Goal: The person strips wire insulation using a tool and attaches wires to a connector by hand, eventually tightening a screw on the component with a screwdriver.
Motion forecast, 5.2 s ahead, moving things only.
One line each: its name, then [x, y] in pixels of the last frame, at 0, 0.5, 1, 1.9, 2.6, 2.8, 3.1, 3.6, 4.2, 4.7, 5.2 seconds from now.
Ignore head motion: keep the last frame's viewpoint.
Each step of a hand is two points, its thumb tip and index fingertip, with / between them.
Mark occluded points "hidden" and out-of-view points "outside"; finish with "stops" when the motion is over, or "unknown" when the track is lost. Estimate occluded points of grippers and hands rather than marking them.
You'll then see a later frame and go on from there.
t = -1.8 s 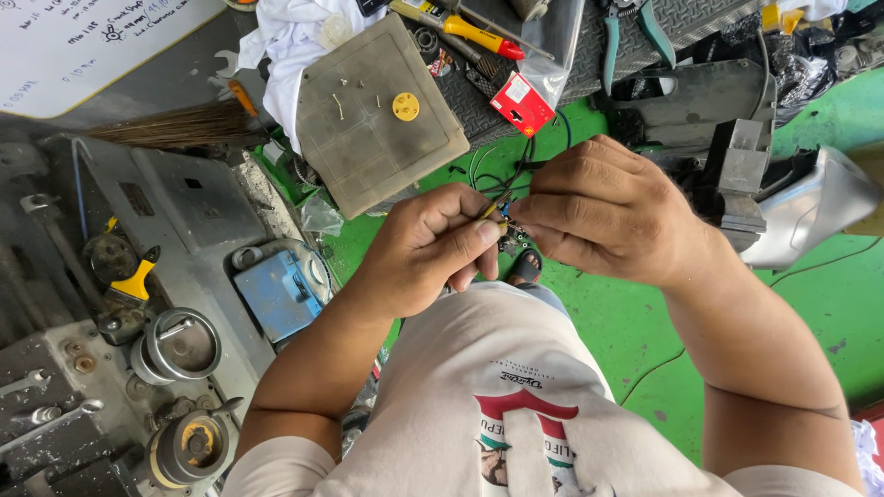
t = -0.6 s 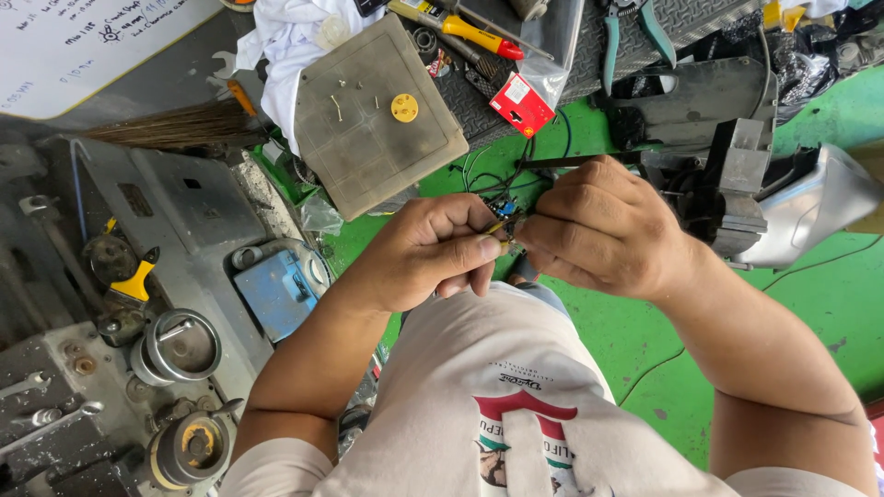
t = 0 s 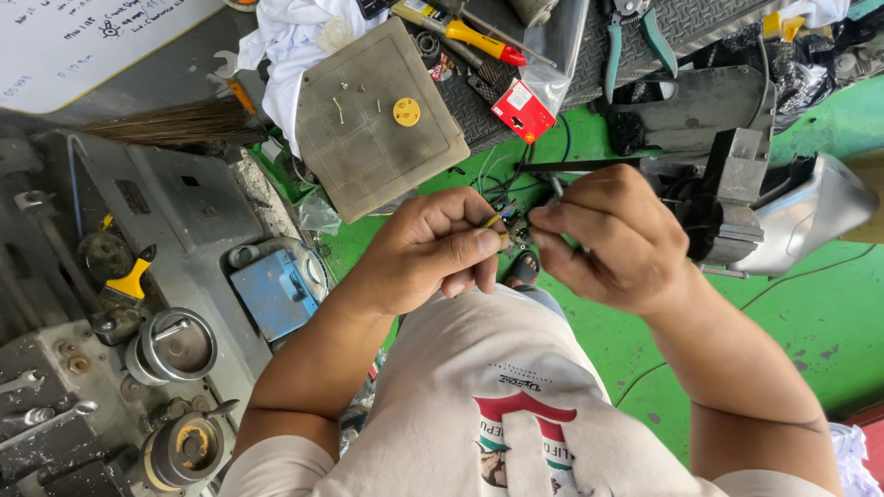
yellow wire pair: [495, 222] [497, 210] [500, 206] [492, 231] [497, 233] [484, 216] [416, 184] [348, 176] [330, 189] [319, 198] [343, 193]
light teal wire stripper: [633, 30] [633, 30] [633, 30] [633, 30] [633, 30] [633, 30] [633, 30] [613, 16] outside stops
left hand: [491, 241]/[501, 244] [498, 226]/[508, 230] [499, 220]/[507, 226] [491, 249]/[497, 255] [493, 252]/[496, 258] [480, 231]/[489, 237] [424, 200]/[435, 196] [360, 190]/[366, 182] [350, 192]/[360, 190] [343, 204]/[354, 203] [367, 202]/[377, 202]
right hand: [533, 229]/[540, 216] [522, 223]/[527, 217] [522, 218]/[526, 222] [509, 247]/[513, 235] [514, 244]/[516, 243] [513, 234]/[517, 215] [635, 44]/[661, 16] [599, 69]/[651, 5] outside outside outside

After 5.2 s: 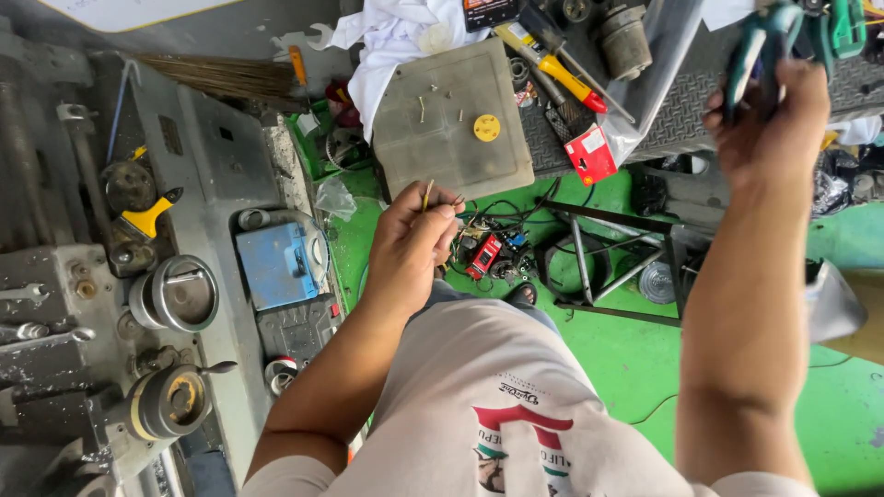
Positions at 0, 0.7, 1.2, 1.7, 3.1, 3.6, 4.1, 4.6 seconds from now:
yellow wire pair: [427, 197] [546, 227] [543, 235] [539, 232] [546, 236] stops
dark teal cutting pliers: [761, 52] [607, 286] [604, 287] [603, 285] [601, 282] [593, 280] stops
left hand: [448, 211]/[456, 214] [573, 242]/[581, 245] [569, 252]/[575, 255] [566, 251]/[571, 255] [573, 251]/[575, 263] [571, 252]/[573, 263] stops
right hand: [783, 73]/[746, 58] [568, 302]/[573, 267] [576, 296]/[589, 249] [572, 296]/[582, 246] [563, 286]/[575, 258] [562, 286]/[573, 261] [552, 295]/[564, 285] [534, 291]/[559, 290]

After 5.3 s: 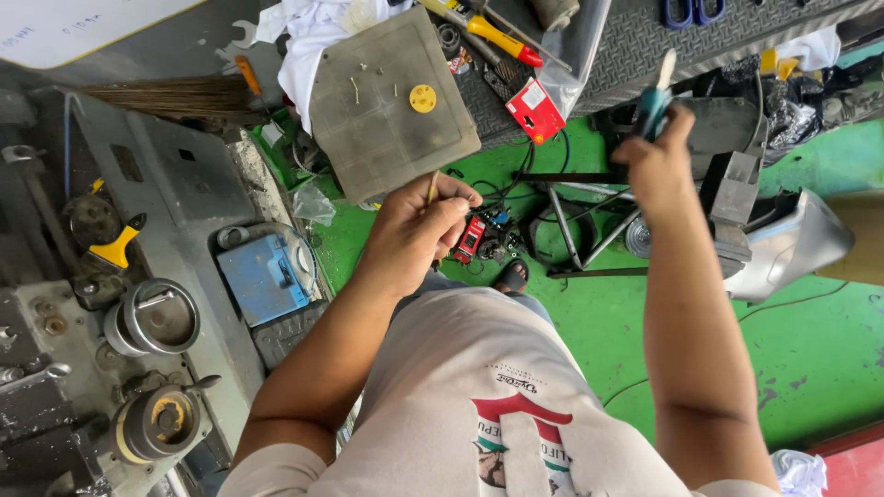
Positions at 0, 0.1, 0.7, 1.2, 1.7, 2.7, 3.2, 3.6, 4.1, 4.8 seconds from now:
yellow wire pair: [432, 189] [411, 191] [303, 194] [319, 167] [338, 173] [316, 176] [294, 197] [311, 182] [360, 194] [436, 197]
dark teal cutting pliers: [655, 104] [680, 65] outside outside stops
clear plastic plug housing: [359, 17] [359, 17] [359, 17] [359, 17] [359, 17] [359, 17] [366, 7] outside [418, 135] [484, 174]
left hand: [461, 203]/[474, 203] [440, 204]/[450, 206] [335, 199]/[340, 202] [348, 175]/[358, 171] [368, 181]/[378, 177] [342, 186]/[358, 176] [269, 192]/[324, 161] [298, 193]/[333, 164] [365, 206]/[362, 193] [434, 205]/[427, 204]
right hand: [615, 154]/[647, 109] [651, 109]/[695, 68] [642, 21]/outside [427, 118]/[404, 105] [440, 120]/[428, 84] [399, 117]/[407, 63] [360, 20]/outside outside [429, 157]/[406, 106] [492, 200]/[488, 158]

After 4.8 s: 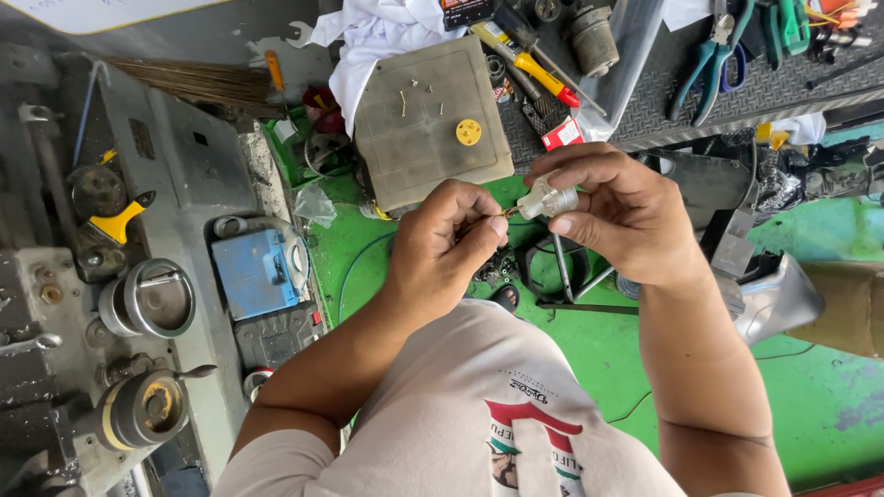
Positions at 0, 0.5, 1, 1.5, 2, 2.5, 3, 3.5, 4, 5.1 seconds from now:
yellow wire pair: [503, 215] [495, 222] [494, 228] [487, 232] [497, 226] [507, 230] [505, 215] hidden hidden [542, 134]
clear plastic plug housing: [547, 200] [527, 213] [525, 224] [522, 224] [525, 226] [534, 224] [533, 210] [532, 213] [524, 201] [553, 195]
left hand: [501, 223]/[493, 221] [492, 229]/[484, 227] [493, 232]/[491, 225] [491, 235]/[492, 227] [502, 235]/[499, 223] [496, 238]/[519, 199] [497, 215]/[493, 200] [497, 228]/[488, 190] [503, 200]/[514, 163] [539, 209]/[554, 164]
right hand: [553, 225]/[558, 186] [530, 242]/[542, 212] [530, 242]/[542, 211] [528, 241]/[535, 213] [526, 247]/[528, 221] [536, 237]/[534, 210] [545, 225]/[544, 194] [527, 235]/[534, 186] [516, 241]/[570, 128] [558, 228]/[537, 230]

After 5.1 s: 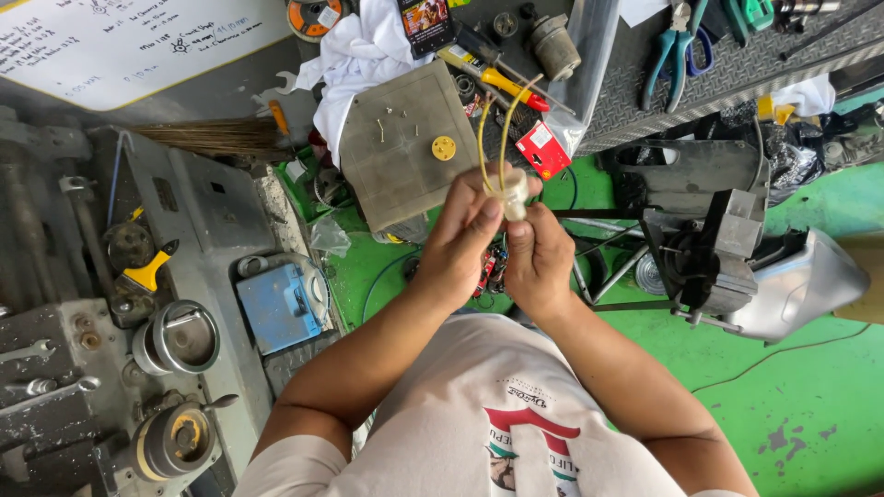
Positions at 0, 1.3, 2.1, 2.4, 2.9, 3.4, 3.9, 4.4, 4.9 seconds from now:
yellow wire pair: [495, 138] [495, 221] [381, 189] [373, 187] [444, 225] [457, 237] [478, 243] [504, 253] [529, 271]
round yellow connector: [443, 148] [443, 148] [443, 148] [441, 147] [471, 195] [525, 182] [500, 211] [519, 221] [520, 231]
clear plastic plug housing: [512, 193] hidden [390, 232] [379, 232] hidden hidden hidden hidden hidden
left hand: [496, 207]/[509, 164] [486, 230]/[502, 237] [375, 201]/[393, 197] [370, 199]/[383, 190] [432, 221]/[444, 223] [443, 233]/[458, 234] [463, 230]/[470, 229] [488, 242]/[488, 245] [516, 249]/[496, 254]
right hand: [525, 224]/[509, 229] [493, 221]/[490, 207] [434, 173]/[430, 117] [436, 160]/[424, 134] [476, 213]/[459, 170] [532, 205]/[514, 154] [502, 231]/[509, 189] [522, 241]/[531, 199] [522, 261]/[545, 221]

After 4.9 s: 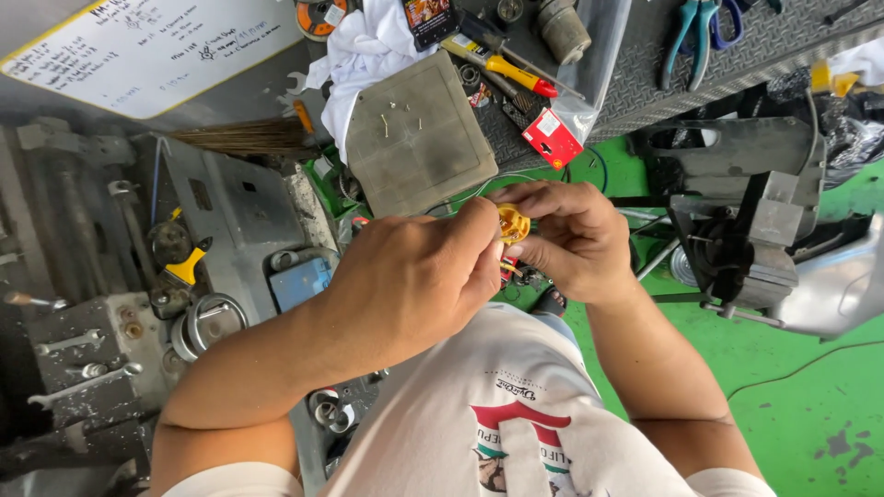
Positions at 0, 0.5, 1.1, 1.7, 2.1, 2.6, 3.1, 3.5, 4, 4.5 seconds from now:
yellow wire pair: [506, 265] [513, 279] [520, 288] [530, 290] [524, 288] [519, 283] hidden hidden hidden hidden
round yellow connector: [511, 224] [514, 234] [520, 229] [525, 237] [522, 233] [521, 232] [533, 225] [544, 221] [540, 229] [541, 235]
left hand: [493, 243]/[470, 248] [491, 248]/[474, 261] [487, 262]/[485, 277] [493, 262]/[490, 283] [485, 262]/[484, 286] [480, 254]/[476, 278] [509, 274]/[506, 282] [534, 272]/[526, 287] [523, 268]/[530, 271] [532, 276]/[537, 277]
right hand: [511, 254]/[532, 213] [517, 266]/[528, 219] [523, 262]/[552, 224] [525, 273]/[558, 225] [523, 270]/[551, 221] [521, 268]/[548, 219] [538, 261]/[570, 219] [536, 254]/[585, 223] [542, 265]/[580, 230] [544, 272]/[575, 237]

